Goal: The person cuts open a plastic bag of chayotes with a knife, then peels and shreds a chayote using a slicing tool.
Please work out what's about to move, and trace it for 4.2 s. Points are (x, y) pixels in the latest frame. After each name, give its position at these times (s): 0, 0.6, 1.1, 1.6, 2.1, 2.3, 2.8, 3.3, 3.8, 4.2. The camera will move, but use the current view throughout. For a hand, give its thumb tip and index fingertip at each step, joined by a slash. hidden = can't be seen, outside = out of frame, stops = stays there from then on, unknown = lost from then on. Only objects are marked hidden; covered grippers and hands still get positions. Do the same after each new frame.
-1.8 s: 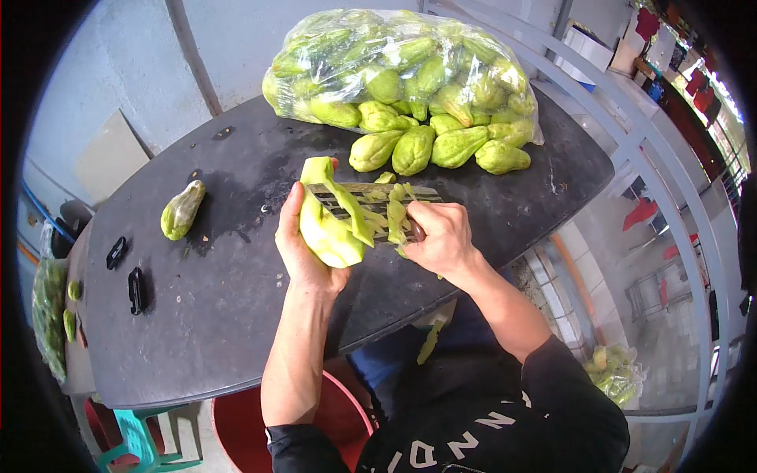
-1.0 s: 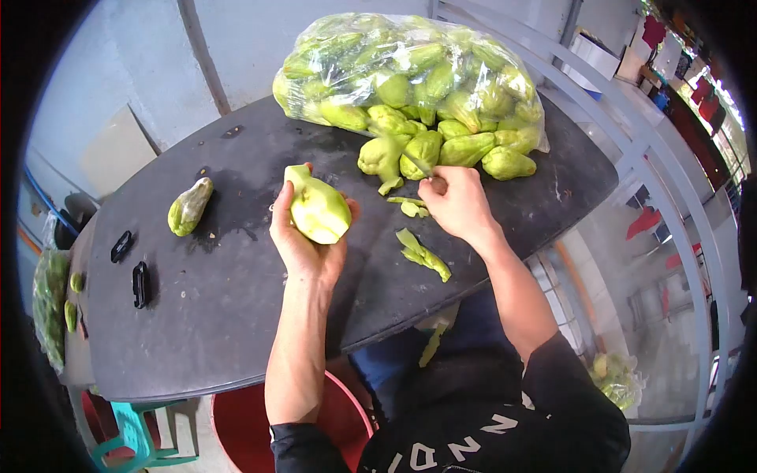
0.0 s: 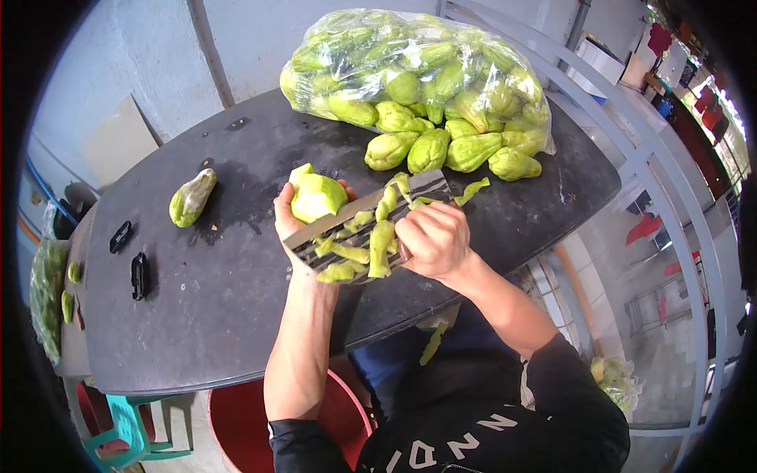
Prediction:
peeled chayote: (316, 196) (322, 193) (316, 199) (323, 201) (332, 204) (330, 204) (340, 209) (332, 202) (307, 198) (303, 197)
wooden-handled cleaver knife: (364, 232) (378, 234) (388, 222) (396, 219) (394, 212) (395, 214) (394, 202) (378, 184) (372, 149) (386, 154)
left hand: (286, 186)/(329, 179) (292, 183)/(330, 179) (286, 180)/(317, 166) (294, 177)/(332, 166) (301, 177)/(333, 166) (305, 177)/(337, 163) (310, 180)/(343, 170) (304, 176)/(339, 165) (283, 176)/(315, 163) (274, 180)/(298, 168)
right hand: (400, 235)/(412, 235) (420, 245)/(431, 244) (422, 239)/(435, 235) (431, 241)/(445, 237) (418, 234)/(429, 228) (419, 237)/(428, 226) (416, 226)/(428, 217) (404, 203)/(418, 200) (400, 175)/(411, 172) (414, 181)/(424, 183)

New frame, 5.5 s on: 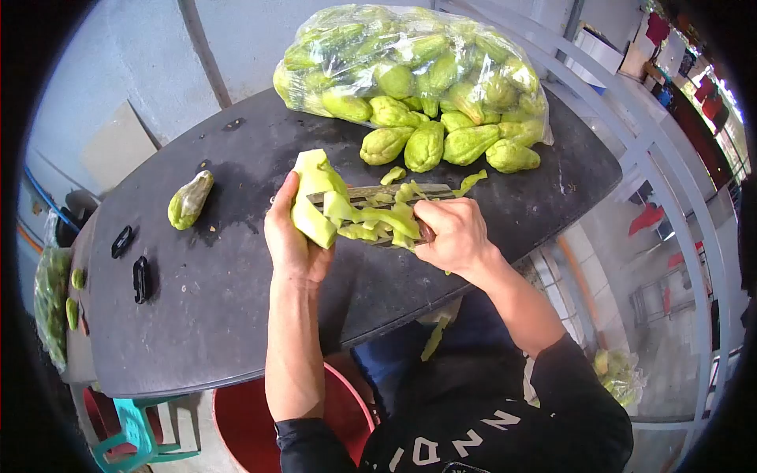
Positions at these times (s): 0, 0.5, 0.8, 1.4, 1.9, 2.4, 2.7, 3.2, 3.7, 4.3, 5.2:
peeled chayote: (316, 199) (324, 204) (329, 207) (325, 200) (314, 190) (306, 198) (319, 202) (314, 195) (309, 182) (313, 178) (332, 205)
wooden-handled cleaver knife: (376, 215) (389, 203) (387, 194) (398, 153) (362, 228) (377, 209) (381, 199) (379, 155) (351, 221) (360, 221) (379, 189)
left hand: (288, 175)/(318, 166) (299, 174)/(328, 166) (304, 177)/(336, 168) (297, 174)/(328, 166) (289, 177)/(321, 170) (283, 175)/(306, 163) (293, 174)/(307, 157) (287, 174)/(309, 162) (283, 179)/(317, 171) (287, 175)/(317, 169) (308, 178)/(324, 155)
right hand: (412, 232)/(426, 225) (418, 223)/(431, 216) (415, 213)/(429, 208) (427, 178)/(437, 175) (404, 233)/(415, 232) (408, 228)/(422, 225) (409, 224)/(423, 218) (403, 188)/(415, 194) (388, 230)/(399, 228) (403, 238)/(414, 235) (410, 213)/(427, 211)

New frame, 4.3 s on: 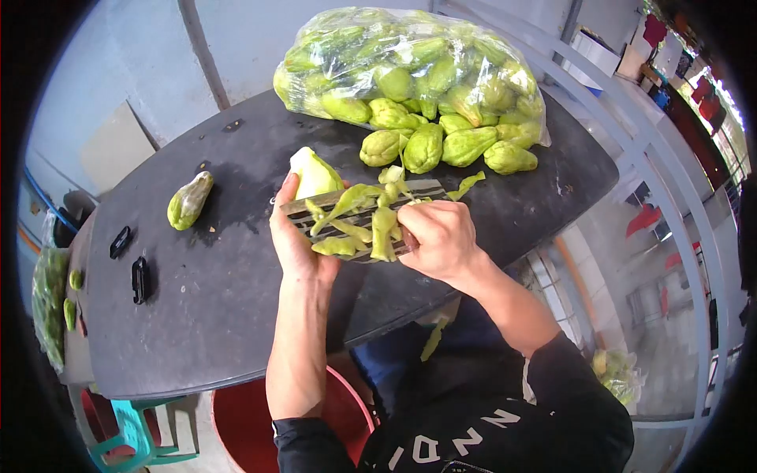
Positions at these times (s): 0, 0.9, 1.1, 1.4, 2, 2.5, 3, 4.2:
peeled chayote: (315, 177) (334, 205) (337, 203) (314, 197) (303, 181) (317, 200) (322, 204) (304, 190)
wooden-handled cleaver knife: (361, 221) (380, 189) (377, 170) (380, 158) (358, 215) (381, 204) (380, 204) (363, 219)
left hand: (289, 175)/(319, 169) (311, 177)/(326, 156) (315, 176)/(337, 158) (282, 176)/(316, 166) (278, 177)/(315, 171) (293, 173)/(323, 158) (294, 171)/(336, 159) (278, 179)/(317, 165)
right hand: (403, 238)/(415, 234) (410, 213)/(427, 211) (407, 194)/(420, 193) (405, 195)/(417, 190) (390, 224)/(405, 226) (407, 222)/(422, 219) (410, 225)/(420, 216) (395, 232)/(412, 233)

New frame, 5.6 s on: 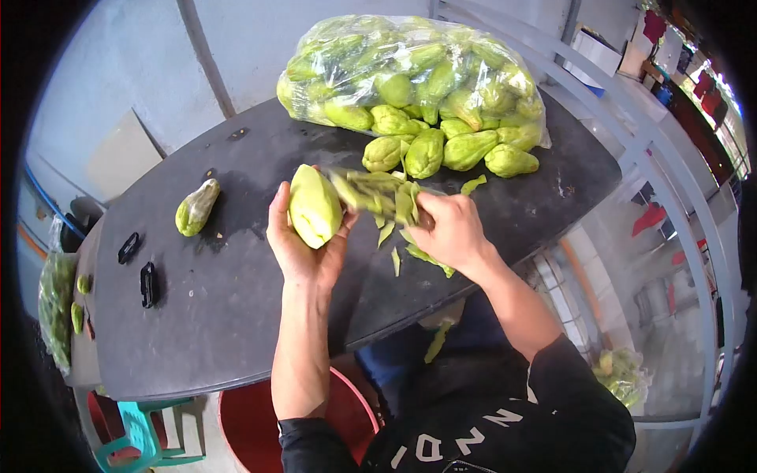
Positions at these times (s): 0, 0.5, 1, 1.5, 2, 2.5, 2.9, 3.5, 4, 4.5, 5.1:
peeled chayote: (315, 207) (306, 204) (307, 209) (322, 212) (315, 208) (315, 204) (308, 161) (338, 135) (329, 149) (343, 164) (358, 187)
wooden-handled cleaver knife: (381, 196) (370, 237) (382, 225) (379, 219) (434, 145) (378, 189) (375, 127) (381, 141) (358, 154) (374, 159) (378, 176)
left hand: (285, 186)/(322, 166) (277, 193)/(313, 180) (280, 190)/(315, 171) (298, 193)/(333, 163) (282, 188)/(324, 162) (285, 190)/(302, 182) (275, 139)/(299, 142) (309, 109)/(327, 106) (295, 120)/(309, 115) (306, 127)/(324, 126) (321, 141)/(337, 141)
right hand: (410, 223)/(424, 220) (403, 247)/(416, 247) (411, 241)/(425, 239) (407, 239)/(422, 234) (421, 189)/(431, 200) (407, 212)/(418, 204) (375, 176)/(404, 190) (384, 173)/(406, 190) (370, 186)/(390, 201) (379, 205)/(397, 224) (383, 220)/(400, 238)

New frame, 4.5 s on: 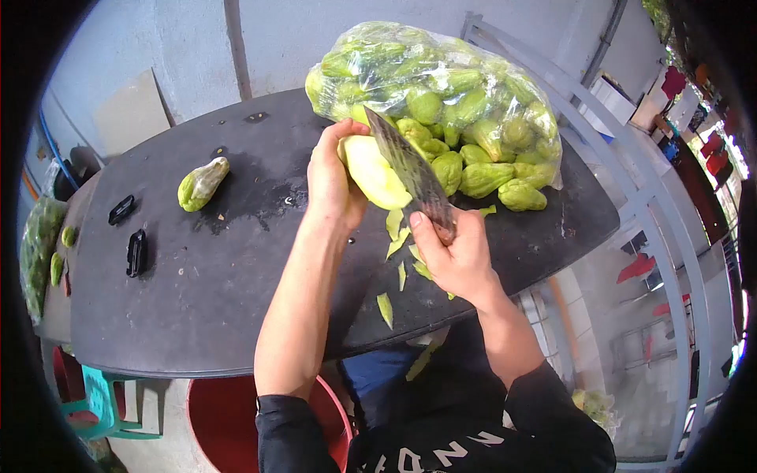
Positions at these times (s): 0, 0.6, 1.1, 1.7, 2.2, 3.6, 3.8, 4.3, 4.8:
peeled chayote: (375, 170) (385, 197) (413, 183) (429, 191) (433, 187) (315, 167) (326, 161) (359, 159) (370, 165)
wooden-handled cleaver knife: (412, 173) (409, 190) (439, 165) (440, 166) (441, 161) (409, 144) (429, 160) (425, 202) (430, 215)
left hand: (346, 126)/(363, 128) (358, 143)/(374, 146) (413, 186)/(418, 164) (434, 229)/(433, 185) (446, 198)/(443, 173) (284, 151)/(312, 152) (295, 146)/(322, 143) (330, 143)/(360, 140) (342, 142)/(371, 137)
right hand: (409, 219)/(421, 240) (406, 234)/(419, 254) (420, 236)/(454, 240) (425, 251)/(458, 245) (418, 252)/(452, 245) (410, 169)/(423, 189) (435, 176)/(436, 197) (438, 211)/(438, 216) (441, 225)/(440, 230)

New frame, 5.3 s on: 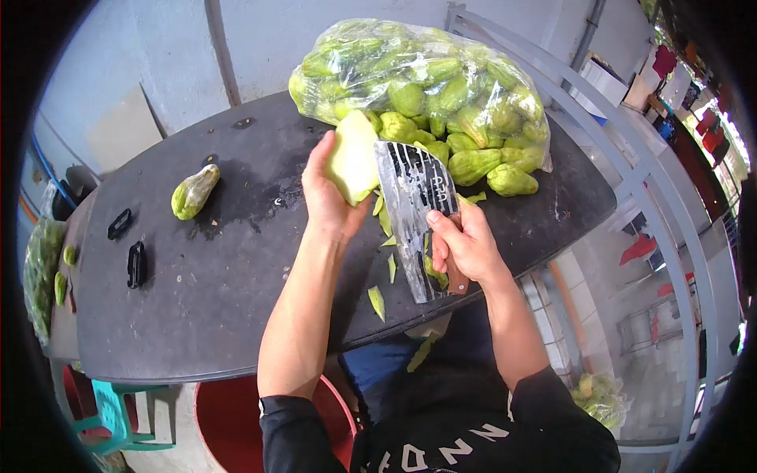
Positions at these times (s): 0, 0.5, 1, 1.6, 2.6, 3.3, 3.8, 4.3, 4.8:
peeled chayote: (352, 156) (356, 157) (375, 166) (390, 179) (314, 163) (316, 158) (313, 150) (315, 147) (323, 149)
wooden-handled cleaver knife: (416, 201) (424, 196) (428, 192) (431, 185) (341, 209) (323, 192) (338, 170) (369, 164) (409, 151)
left hand: (328, 136)/(363, 123) (324, 136)/(358, 124) (343, 147)/(379, 135) (363, 136)/(402, 134) (267, 154)/(306, 131) (266, 153)/(308, 134) (281, 136)/(316, 124) (313, 131)/(320, 110) (294, 129)/(323, 110)
right hand: (427, 214)/(425, 221) (436, 214)/(440, 222) (433, 210)/(434, 220) (438, 201)/(435, 204) (374, 246)/(381, 232) (360, 229)/(362, 212) (366, 207)/(369, 186) (379, 193)/(382, 168) (417, 175)/(415, 175)

